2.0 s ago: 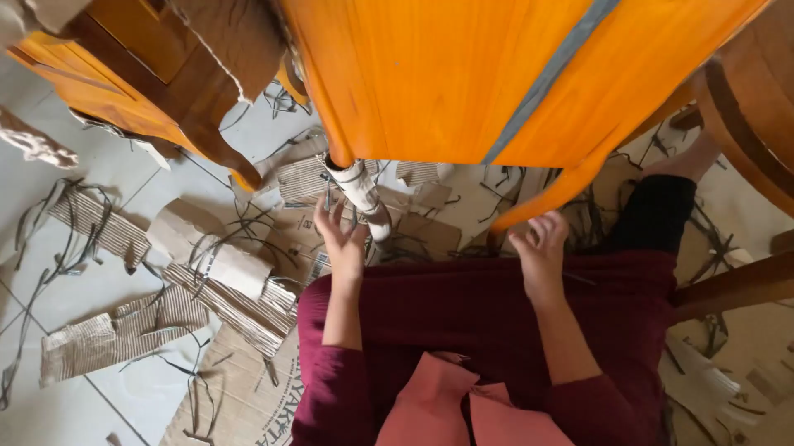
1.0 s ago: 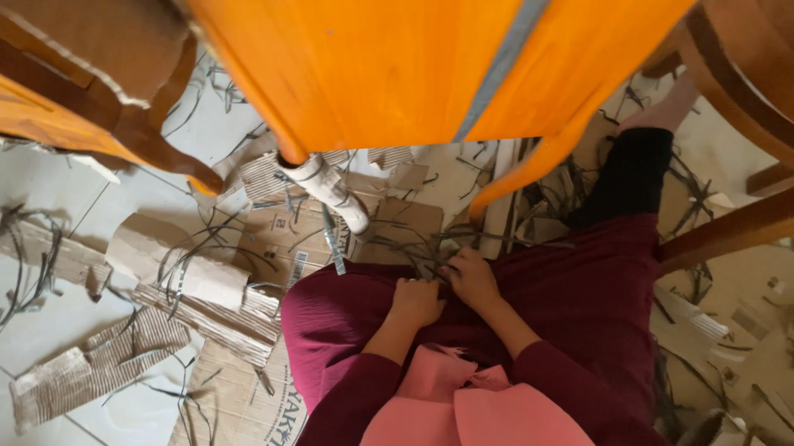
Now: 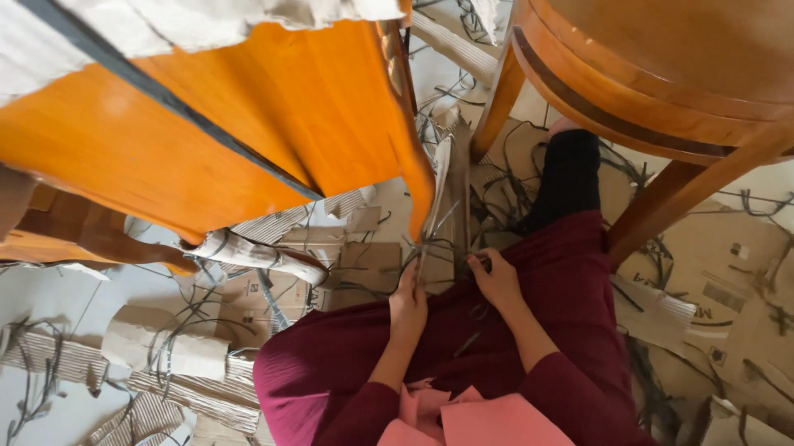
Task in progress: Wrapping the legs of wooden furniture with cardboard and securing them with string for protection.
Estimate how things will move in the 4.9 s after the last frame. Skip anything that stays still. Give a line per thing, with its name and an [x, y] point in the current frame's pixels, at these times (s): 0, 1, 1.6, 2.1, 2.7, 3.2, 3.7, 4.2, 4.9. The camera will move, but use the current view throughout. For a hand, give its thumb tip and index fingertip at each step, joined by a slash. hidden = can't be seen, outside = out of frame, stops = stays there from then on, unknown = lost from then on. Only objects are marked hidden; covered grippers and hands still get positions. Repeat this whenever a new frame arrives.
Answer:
piece of corrugated cardboard: [447, 217] [416, 276] [418, 270] [406, 257] [414, 228] [426, 215] [430, 202] [432, 206] [425, 206]
dark plastic string: hidden hidden hidden [477, 242] [456, 252] [475, 223] [518, 174] [512, 213] [477, 205]
left hand: [415, 289]/[414, 261] [355, 297]/[408, 255] [366, 270]/[359, 269] [374, 230]/[364, 267] [373, 227]/[383, 250] [406, 200]/[399, 192] [449, 200]/[397, 188] [453, 203]/[400, 192] [427, 209]/[368, 188]
right hand: [472, 255]/[479, 254] [432, 290]/[423, 289] [427, 279]/[421, 272] [492, 227]/[476, 232] [423, 233]/[431, 225] [448, 206]/[456, 221] [531, 183]/[511, 198] [532, 218]/[508, 225] [445, 187]/[466, 209]

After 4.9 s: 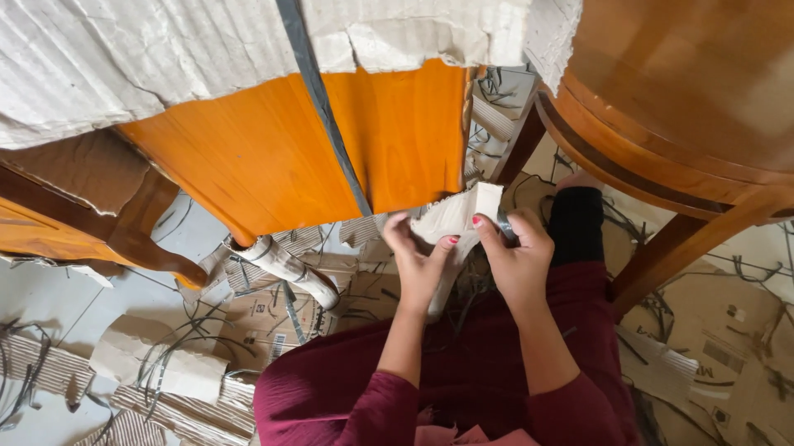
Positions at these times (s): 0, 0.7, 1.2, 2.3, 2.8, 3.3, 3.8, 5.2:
piece of corrugated cardboard: [457, 233] [440, 238] [437, 237] [423, 228] [394, 255] [409, 258] [436, 250] [436, 250]
dark plastic string: [506, 235] [496, 235] [510, 222] [460, 237] [448, 273] [435, 235] [467, 243] [464, 246]
left hand: [455, 237]/[401, 213] [463, 244]/[431, 217] [470, 225]/[437, 206] [447, 221]/[446, 201] [427, 202]/[437, 200] [431, 231]/[430, 228] [473, 237]/[464, 236] [478, 231]/[483, 226]
right hand: [477, 217]/[495, 238] [468, 226]/[494, 246] [527, 228]/[516, 211] [445, 219]/[465, 188] [442, 214]/[453, 184] [449, 216]/[462, 190] [476, 203]/[464, 190] [489, 236]/[483, 225]

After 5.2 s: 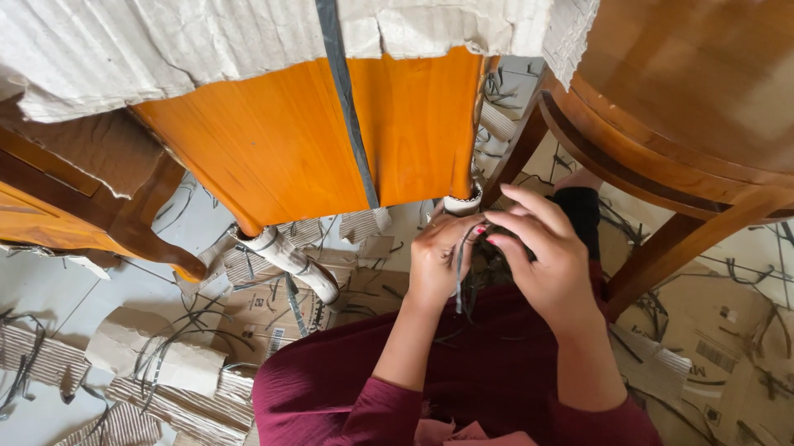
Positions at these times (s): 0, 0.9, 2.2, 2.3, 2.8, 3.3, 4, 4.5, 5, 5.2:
dark plastic string: [469, 238] [453, 216] [456, 229] [452, 230] [452, 222] [459, 223] [470, 214] [467, 222] stops
left hand: [483, 223]/[488, 218] [473, 240]/[447, 198] [451, 243]/[451, 241] [429, 242]/[430, 246] [393, 236]/[392, 235] [451, 231]/[443, 219] [457, 216]/[450, 217] [463, 215]/[471, 222] [458, 216]/[459, 220] [455, 212]/[458, 218]
right hand: [494, 228]/[489, 216] [480, 214]/[469, 220] [471, 226]/[468, 228] [474, 225]/[471, 226] [496, 197]/[511, 207] [501, 198]/[514, 212] [497, 199]/[512, 219] [483, 217]/[475, 235] [473, 218]/[475, 214] [477, 224]/[478, 221]

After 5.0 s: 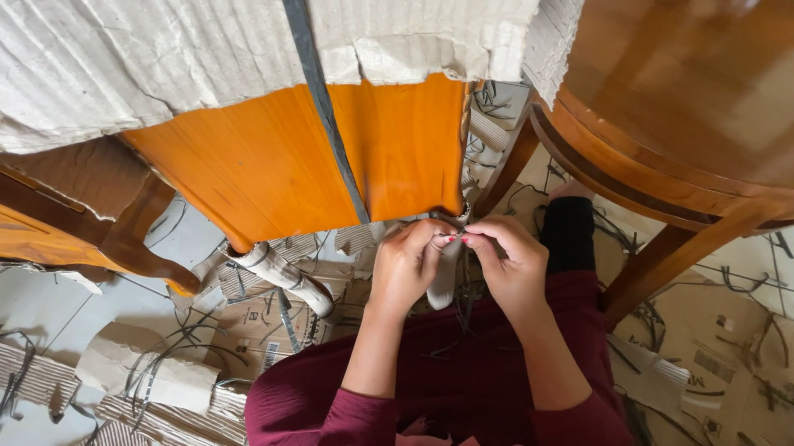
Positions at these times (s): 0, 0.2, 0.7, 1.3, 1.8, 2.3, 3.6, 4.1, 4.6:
dark plastic string: hidden hidden hidden hidden hidden hidden [474, 288] [449, 266] [442, 270]
left hand: [450, 231]/[451, 234] [446, 227]/[450, 233] [445, 229]/[447, 233] [445, 244]/[438, 224] [439, 235]/[436, 238] [416, 242]/[407, 248] [429, 277]/[418, 259] [422, 252]/[417, 253] [432, 245]/[420, 236]
right hand: [465, 232]/[467, 228] [469, 238]/[470, 235] [457, 242]/[458, 237] [464, 237]/[455, 238] [478, 225]/[483, 235] [485, 232]/[486, 222] [486, 270]/[482, 262] [463, 257]/[456, 253] [457, 248]/[450, 236]

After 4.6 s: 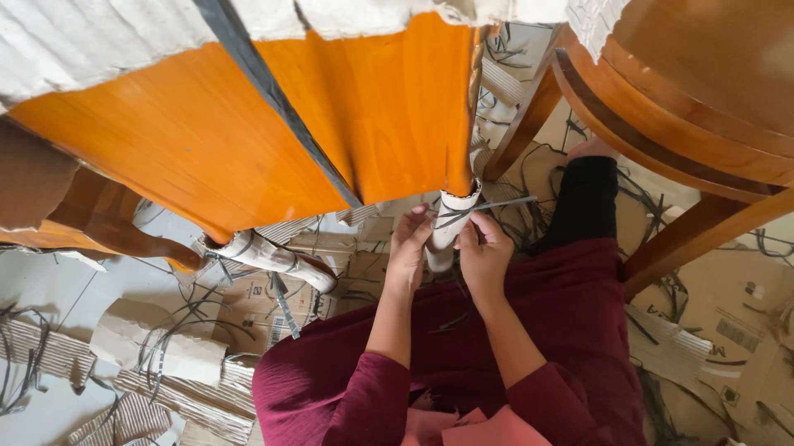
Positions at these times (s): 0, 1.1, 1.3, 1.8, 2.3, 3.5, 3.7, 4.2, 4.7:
dark plastic string: [449, 245] [422, 254] [431, 257] [421, 259] [440, 264] [445, 250] [437, 239] [451, 250] [448, 253]
left hand: [438, 218]/[426, 208] [437, 224]/[434, 219] [434, 222]/[434, 217] [436, 232]/[436, 230] [443, 250]/[452, 256] [446, 246]/[448, 247] [446, 236]/[442, 230] [447, 252]/[451, 253] [438, 263]/[439, 263]
right hand: [466, 222]/[458, 209] [468, 226]/[464, 223] [464, 233]/[460, 223] [451, 241]/[457, 235] [459, 255]/[458, 252] [469, 254]/[449, 249] [477, 248]/[448, 250] [471, 251]/[460, 261] [473, 254]/[458, 259]

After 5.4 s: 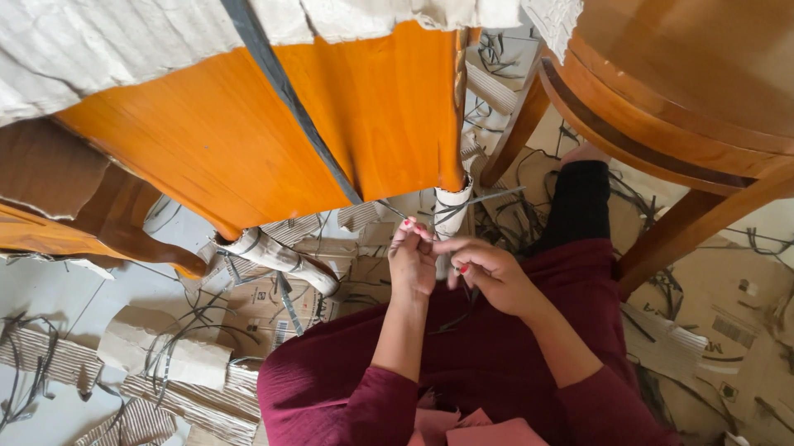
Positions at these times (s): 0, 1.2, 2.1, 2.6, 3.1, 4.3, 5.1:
dark plastic string: [429, 240] [448, 241] [431, 231] [444, 234] [444, 235] [439, 239] [437, 239]
left hand: [412, 224]/[412, 219] [445, 239]/[442, 243] [437, 238]/[445, 238] [436, 233]/[436, 241] [435, 240]/[432, 246] [435, 245]/[407, 239] [439, 284]/[432, 279]
right hand: [461, 261]/[460, 279] [472, 230]/[465, 249] [456, 240]/[433, 237] [456, 239]/[450, 233] [454, 244]/[448, 242] [450, 238]/[449, 238] [478, 270]/[482, 268]

